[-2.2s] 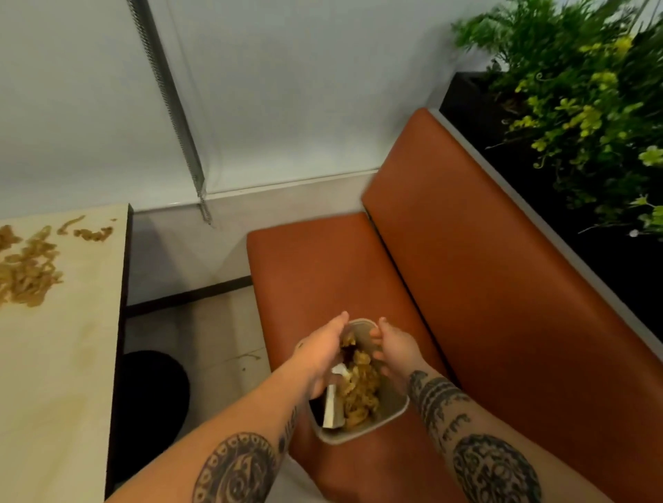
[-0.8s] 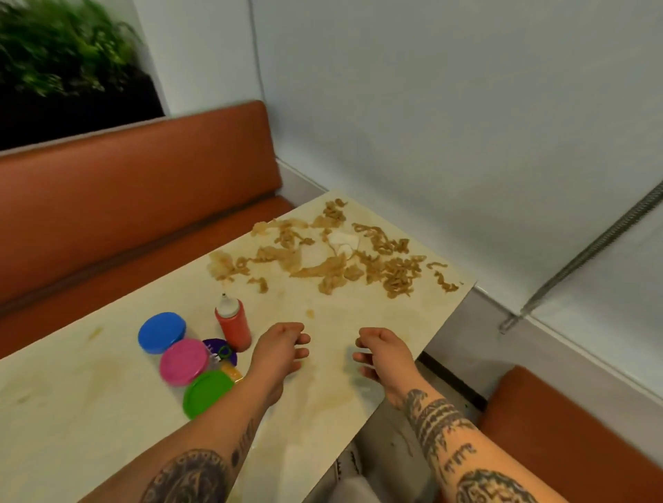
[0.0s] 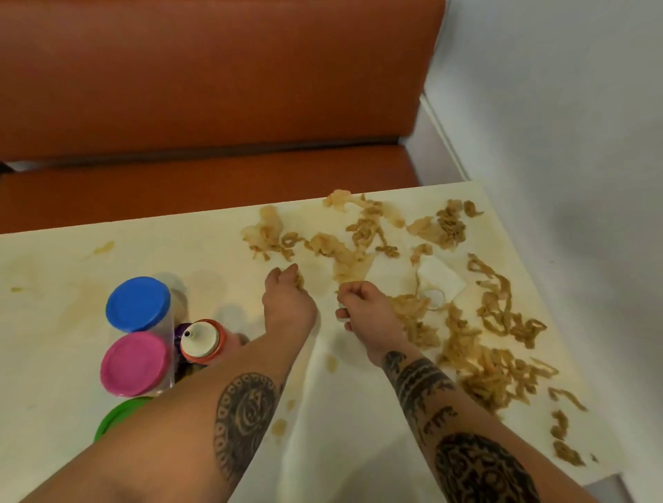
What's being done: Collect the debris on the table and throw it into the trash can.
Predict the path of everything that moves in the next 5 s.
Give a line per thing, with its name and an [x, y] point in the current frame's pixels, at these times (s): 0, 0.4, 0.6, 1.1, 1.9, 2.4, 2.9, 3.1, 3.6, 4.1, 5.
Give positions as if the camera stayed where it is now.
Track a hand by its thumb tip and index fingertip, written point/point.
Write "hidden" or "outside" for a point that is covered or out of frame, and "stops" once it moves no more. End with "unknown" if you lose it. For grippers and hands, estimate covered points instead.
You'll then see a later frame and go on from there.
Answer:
crumpled tan tissue scraps: [266, 234] [266, 234] [266, 234] [266, 234] [276, 247] [289, 275] hidden hidden hidden hidden outside
left hand: [297, 291]/[294, 267] [281, 287]/[288, 284] [274, 295]/[284, 288] [256, 274]/[265, 268] [285, 266]/[280, 266] [284, 281]/[287, 282] [268, 259]/[253, 253] [273, 261]/[271, 260] [283, 288]/[273, 293] [288, 317]/[291, 319] outside
right hand: [344, 294]/[339, 292] [285, 243]/[282, 231] [282, 255]/[289, 241] [303, 261]/[309, 263] [317, 227]/[307, 231] [280, 255]/[295, 275] [319, 274]/[324, 267] [325, 284]/[326, 286] [310, 293]/[312, 291] [325, 307]/[326, 310] outside

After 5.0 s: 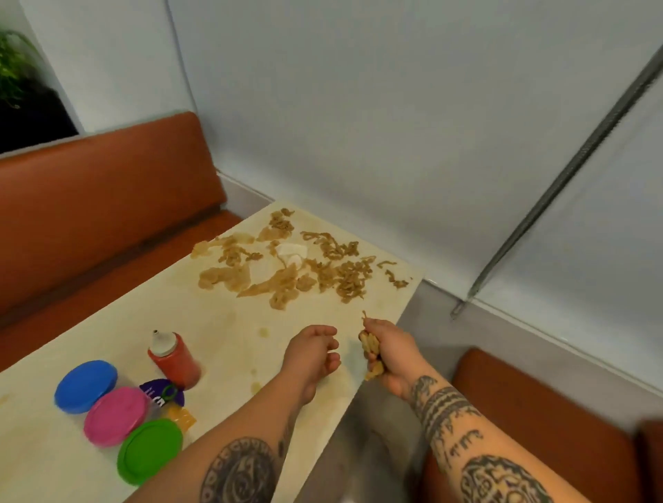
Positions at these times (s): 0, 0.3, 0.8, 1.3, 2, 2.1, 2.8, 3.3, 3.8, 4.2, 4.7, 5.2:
crumpled tan tissue scraps: [370, 351] [501, 428] outside outside hidden hidden hidden hidden hidden hidden hidden hidden
small brown stringy scraps: [396, 279] [396, 279] [396, 279] [396, 279] [396, 279] [396, 279] [396, 279] [397, 282] [413, 285] [412, 271] [401, 269] [389, 266]
left hand: [326, 345]/[334, 336] [445, 413]/[457, 404] outside outside [474, 439]/[485, 441] [431, 407]/[445, 406] [357, 297]/[364, 296] [390, 269]/[386, 263] [399, 280]/[395, 267] [389, 272]/[390, 268] [343, 250]/[346, 255] [360, 245]/[357, 249]
right hand: [364, 323]/[359, 329] [498, 389]/[490, 395] outside outside [500, 467]/[500, 458] [466, 431]/[465, 421] [405, 296]/[409, 296] [401, 278]/[406, 279] [410, 280]/[411, 277] [414, 264]/[414, 263] [378, 250]/[381, 254] [390, 254]/[390, 259]

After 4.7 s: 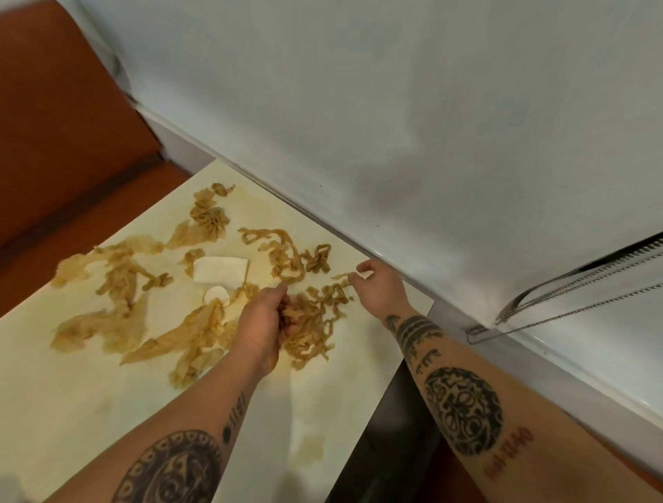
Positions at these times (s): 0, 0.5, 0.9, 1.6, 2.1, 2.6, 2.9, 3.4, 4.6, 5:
small brown stringy scraps: [387, 304] [367, 303] [401, 312] hidden hidden [345, 329] [314, 427] outside outside hidden
clump of brown shredded scraps: [287, 314] [305, 289] [340, 300] [255, 297] [223, 344] [222, 391] [151, 480] outside outside hidden
left hand: [284, 287]/[288, 299] [316, 275]/[313, 276] [338, 293]/[335, 294] [246, 281]/[253, 285] [219, 317]/[219, 325] [228, 366]/[201, 371] [160, 438]/[129, 451] outside outside outside
right hand: [351, 272]/[357, 273] [367, 288]/[366, 299] [407, 298]/[402, 305] [337, 272]/[337, 291] [326, 292]/[335, 306] [353, 326]/[371, 329] [307, 403]/[290, 401] outside outside outside

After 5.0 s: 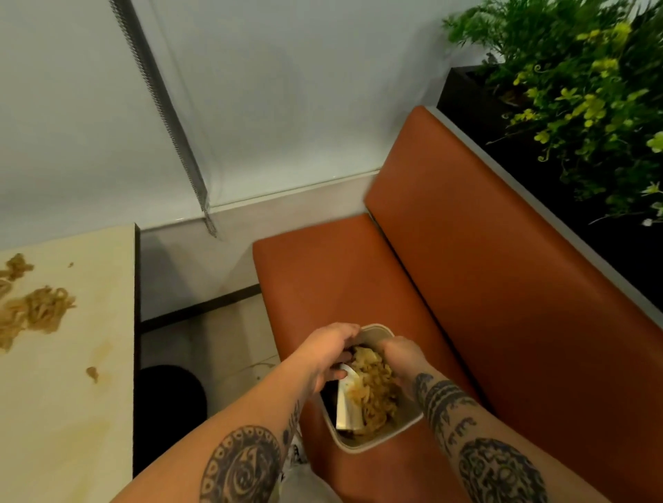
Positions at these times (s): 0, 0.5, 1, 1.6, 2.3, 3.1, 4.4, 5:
left hand: [353, 329]/[363, 329] [198, 339]/[213, 336] outside outside outside outside outside outside
right hand: [379, 346]/[376, 353] [273, 343]/[269, 342] [89, 402]/[90, 399] [68, 371]/[71, 374] outside outside outside outside

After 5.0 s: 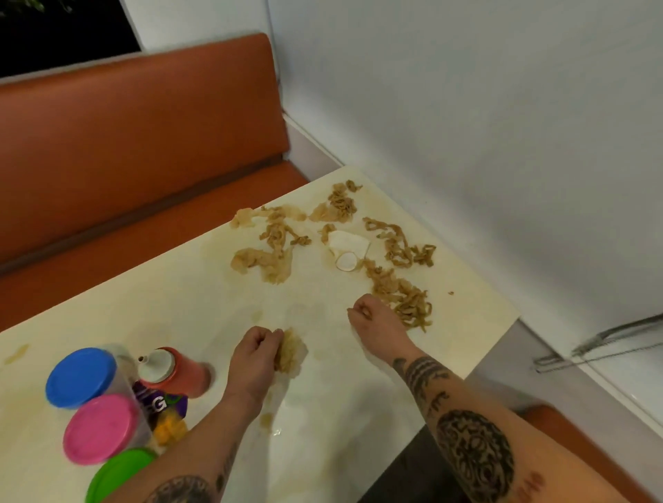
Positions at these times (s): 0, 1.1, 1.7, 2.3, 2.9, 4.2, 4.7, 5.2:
long soggy tan tissue: [289, 352] outside outside outside hidden hidden hidden hidden
tangled brown strips: [414, 309] [414, 309] [414, 309] [414, 309] [414, 309] [414, 309] [411, 307] [454, 286]
left hand: [279, 333]/[272, 351] outside outside outside outside [365, 331]/[372, 331] [362, 312]/[370, 311] [383, 308]/[381, 294]
right hand: [350, 310]/[356, 317] outside outside outside outside [408, 324]/[406, 331] [399, 320]/[400, 320] [466, 265]/[462, 268]

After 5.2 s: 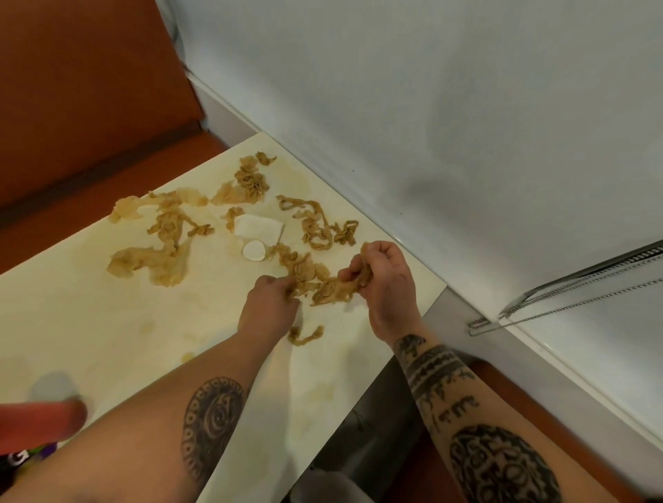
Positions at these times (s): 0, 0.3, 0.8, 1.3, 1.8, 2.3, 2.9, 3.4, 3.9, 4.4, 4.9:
tangled brown strips: [362, 273] [369, 309] [340, 285] [330, 289] [334, 289] [377, 278] [388, 304] [336, 296] [280, 306] [330, 334] [334, 413]
curled brown scraps: [305, 336] [305, 336] [313, 337] [275, 333] [256, 317] [277, 303] [318, 292] [261, 300] [228, 319] [224, 348] [163, 428]
left hand: [296, 301]/[296, 284] [286, 297]/[289, 299] [311, 351]/[308, 337] [268, 320]/[271, 333] [272, 303]/[268, 311] [289, 296]/[292, 297] [328, 293]/[319, 299] [255, 265]/[248, 300] [219, 276]/[225, 315] [233, 329]/[235, 333] [173, 401]/[187, 396]
right hand: [367, 250]/[362, 255] [368, 256]/[355, 264] [335, 277]/[332, 280] [327, 288]/[326, 284] [332, 286]/[331, 286] [375, 261]/[366, 271] [387, 281]/[379, 281] [328, 283]/[333, 286] [269, 303]/[273, 315] [320, 308]/[323, 318] [346, 400]/[328, 423]

